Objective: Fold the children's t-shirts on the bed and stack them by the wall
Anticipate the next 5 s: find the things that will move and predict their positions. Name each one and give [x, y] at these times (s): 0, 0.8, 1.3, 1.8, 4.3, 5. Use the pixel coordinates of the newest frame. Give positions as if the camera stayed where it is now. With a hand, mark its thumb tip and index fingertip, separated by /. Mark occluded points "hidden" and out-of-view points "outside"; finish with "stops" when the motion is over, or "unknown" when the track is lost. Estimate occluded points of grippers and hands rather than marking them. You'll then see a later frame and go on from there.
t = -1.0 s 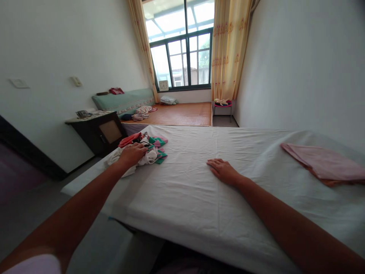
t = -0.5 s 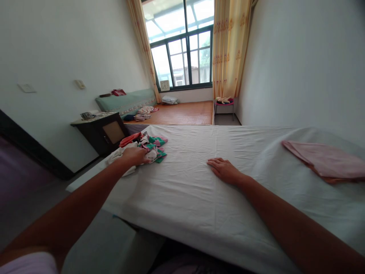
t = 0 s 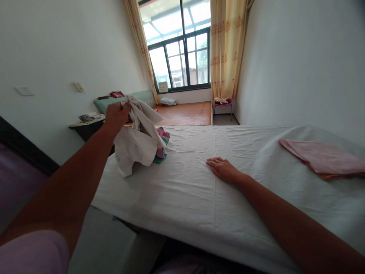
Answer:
white t-shirt with cartoon print: [137, 135] [196, 141] [213, 146] [214, 146] [202, 150] [196, 153]
pink and green striped t-shirt: [162, 144] [162, 144] [162, 144] hidden [149, 142] [149, 142]
left hand: [129, 104]/[130, 111] [170, 102]/[174, 105] [172, 129]/[173, 128] unknown
right hand: [211, 168]/[206, 163] [230, 149]/[226, 146] [255, 135]/[246, 133] [249, 132]/[239, 131] [240, 126]/[239, 120] [249, 165]/[255, 166]

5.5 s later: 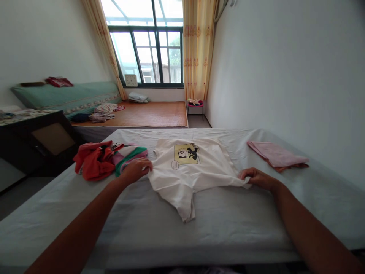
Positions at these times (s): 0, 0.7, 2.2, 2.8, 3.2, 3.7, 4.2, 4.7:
white t-shirt with cartoon print: [191, 168] [189, 175] [188, 174] [192, 159] [190, 159] [189, 162] [189, 164] [191, 161]
right hand: [243, 182]/[240, 181] [218, 144]/[217, 141] [247, 194]/[243, 197] [234, 161]/[236, 154] [234, 165]/[231, 165] [228, 161]/[224, 160] [178, 155]/[182, 157] [172, 169]/[168, 163]

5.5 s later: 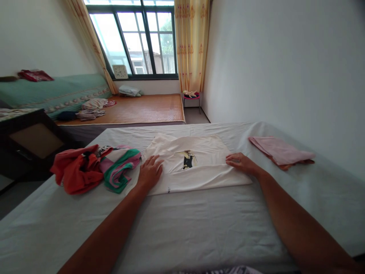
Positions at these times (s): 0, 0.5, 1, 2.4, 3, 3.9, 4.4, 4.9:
white t-shirt with cartoon print: [191, 165] [190, 165] [191, 166] [188, 166] [182, 166] [183, 170] [187, 169] [187, 171]
left hand: [162, 167]/[164, 162] [176, 171]/[177, 171] [177, 169]/[178, 170] [158, 169]/[158, 161] [163, 170]/[168, 164] [147, 156]/[149, 153] [147, 157]/[148, 153] [141, 165]/[145, 169]
right hand: [228, 162]/[226, 161] [233, 168]/[233, 165] [234, 166]/[232, 164] [222, 164]/[220, 156] [178, 140]/[178, 136] [201, 146]/[192, 143] [210, 139]/[208, 138] [232, 159]/[224, 159]

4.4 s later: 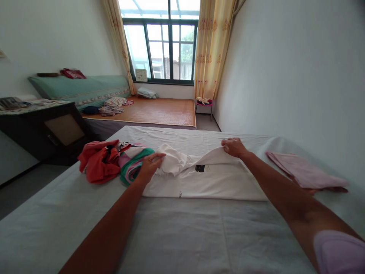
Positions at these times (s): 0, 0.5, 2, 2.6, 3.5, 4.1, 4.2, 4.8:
left hand: [164, 157]/[165, 154] [159, 165]/[160, 168] [178, 168]/[180, 166] [187, 169]/[184, 176] [183, 169]/[180, 160] [172, 164]/[170, 156] stops
right hand: [226, 147]/[224, 146] [249, 173]/[240, 170] [233, 161]/[229, 157] [227, 166]/[223, 162] [236, 163]/[235, 157] [242, 167]/[243, 161] [243, 168]/[247, 166] [228, 165]/[228, 164]

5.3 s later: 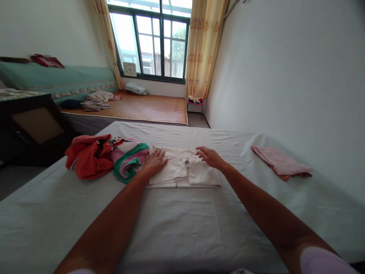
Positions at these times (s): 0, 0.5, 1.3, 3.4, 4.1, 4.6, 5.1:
white t-shirt with cartoon print: [182, 169] [184, 168] [198, 168] [192, 169] [224, 164] [241, 144] [264, 152]
right hand: [196, 155]/[193, 151] [209, 164]/[211, 158] [212, 155]/[207, 149] [201, 168]/[203, 156] [235, 159]/[234, 156] [241, 143]/[239, 139] unknown

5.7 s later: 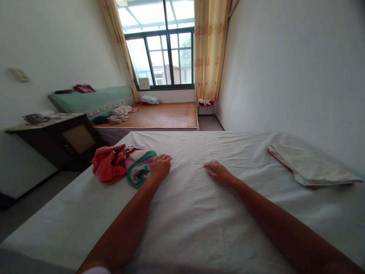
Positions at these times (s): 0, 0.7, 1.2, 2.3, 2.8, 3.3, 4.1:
pink and green striped t-shirt: [139, 165] [173, 168] [195, 167] [195, 165] [195, 159] [208, 171] [203, 180]
left hand: [169, 164]/[172, 161] [186, 163]/[190, 158] [168, 161]/[170, 158] [168, 162]/[166, 154] [169, 161]/[168, 161] [174, 147]/[174, 146] [168, 176]/[172, 175]
right hand: [209, 171]/[204, 168] [200, 180]/[196, 171] [230, 152]/[224, 153] [195, 173]/[189, 162] [216, 135]/[214, 136] [225, 132]/[227, 132] [244, 167]/[238, 167]

